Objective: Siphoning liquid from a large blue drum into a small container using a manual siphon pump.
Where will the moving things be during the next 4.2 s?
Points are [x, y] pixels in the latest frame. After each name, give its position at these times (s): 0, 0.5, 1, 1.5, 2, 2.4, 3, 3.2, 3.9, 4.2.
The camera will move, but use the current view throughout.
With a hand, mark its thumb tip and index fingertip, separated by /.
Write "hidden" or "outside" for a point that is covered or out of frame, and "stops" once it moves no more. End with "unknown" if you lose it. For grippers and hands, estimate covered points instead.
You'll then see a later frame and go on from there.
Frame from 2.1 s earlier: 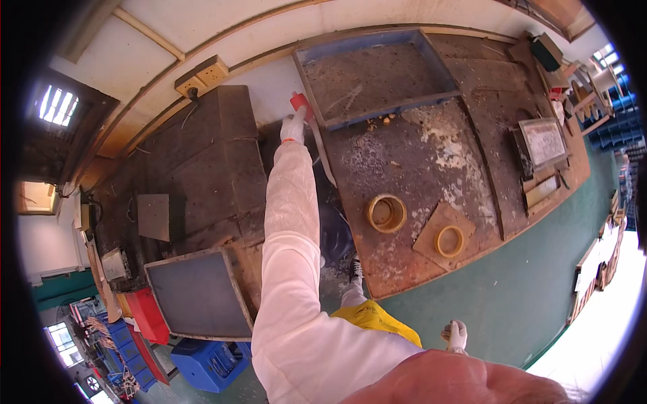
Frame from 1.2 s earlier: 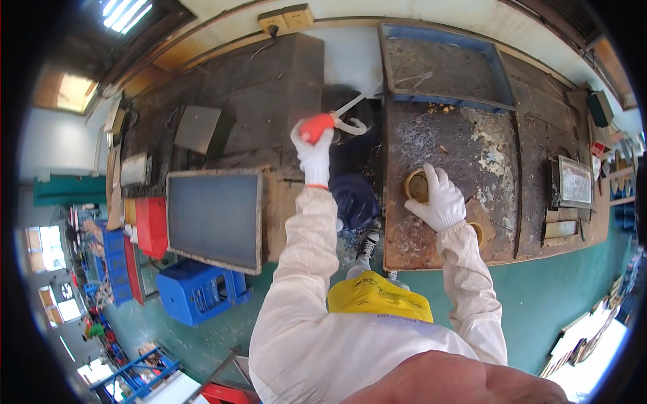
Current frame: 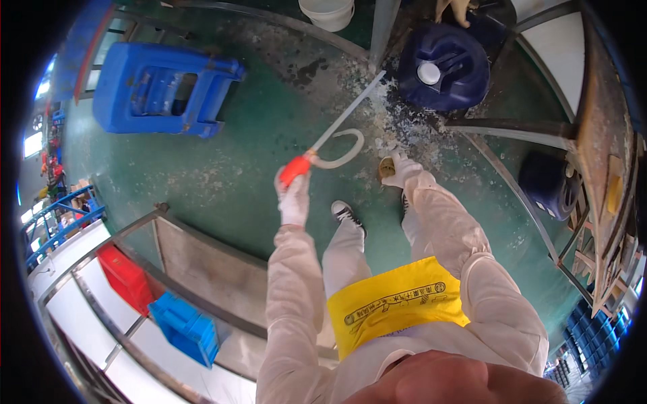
siphon pump with red bulb and clear tubes: [297, 169] [282, 168] [291, 165] [290, 168] [292, 167] [292, 164] [293, 165] stops
small yellowish-brown container: [388, 170] [409, 129] [408, 134] stops
white screw cap: [429, 73] [429, 73] [429, 73] [429, 73] [427, 73] [426, 73] [424, 72] [434, 60] [456, 71] [456, 71]
left hand: [298, 178]/[284, 167] [284, 174]/[274, 165] [293, 172]/[285, 164] [293, 175]/[283, 166] [294, 174]/[284, 166] [295, 171]/[284, 162] [294, 172]/[284, 164] [295, 172]/[285, 163] [291, 176]/[281, 167] [295, 178]/[282, 169]
right hand: [385, 182]/[394, 154] [407, 137]/[415, 111] [425, 70]/[437, 52] [436, 51]/[448, 57] [423, 58]/[437, 47] [425, 80]/[414, 61] [413, 76]/[421, 57] [430, 60]/[436, 47] [399, 107]/[395, 100] [369, 129]/[367, 126]

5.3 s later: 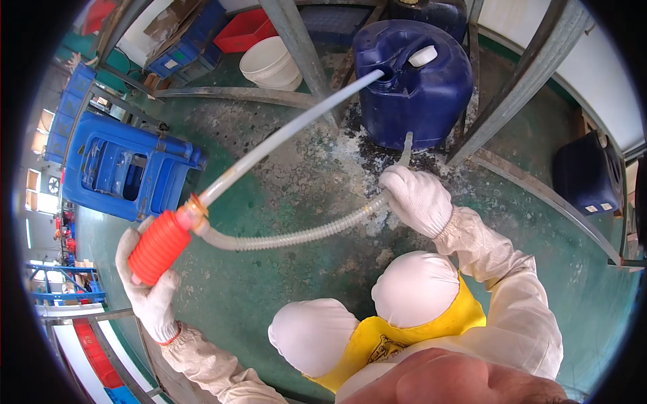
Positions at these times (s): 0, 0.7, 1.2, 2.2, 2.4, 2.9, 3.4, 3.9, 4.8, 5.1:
siphon pump with red bulb and clear tubes: [162, 245] [411, 70] [418, 33] [386, 20] [389, 24] [380, 20] [389, 21] [400, 26] [378, 21] [379, 22]
left hand: [170, 278]/[126, 228] outside [398, 16]/outside [383, 29]/[362, 19] [397, 41]/[370, 22] [392, 31]/[369, 21] [401, 40]/[374, 19] [414, 44]/[387, 23] [392, 40]/[366, 19] [392, 39]/[368, 18]
right hand: [393, 197]/[387, 182] [427, 173]/[425, 158] [411, 159]/[410, 154] [428, 161]/[429, 157] [431, 160]/[432, 158] [433, 159]/[435, 155] stops

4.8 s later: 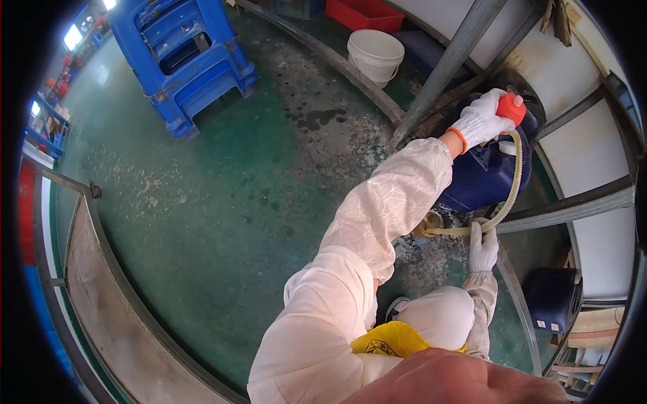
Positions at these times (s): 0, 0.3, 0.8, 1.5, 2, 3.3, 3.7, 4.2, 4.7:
siphon pump with red bulb and clear tubes: [511, 109] [510, 109] [511, 111] [514, 121] stops
left hand: [513, 131]/[503, 100] [512, 129]/[503, 99] [516, 132]/[506, 103] [515, 129]/[510, 100] [515, 130]/[515, 106] [513, 132]/[509, 104] [515, 139]/[506, 106] [511, 138]/[509, 115] [516, 136]/[513, 113]

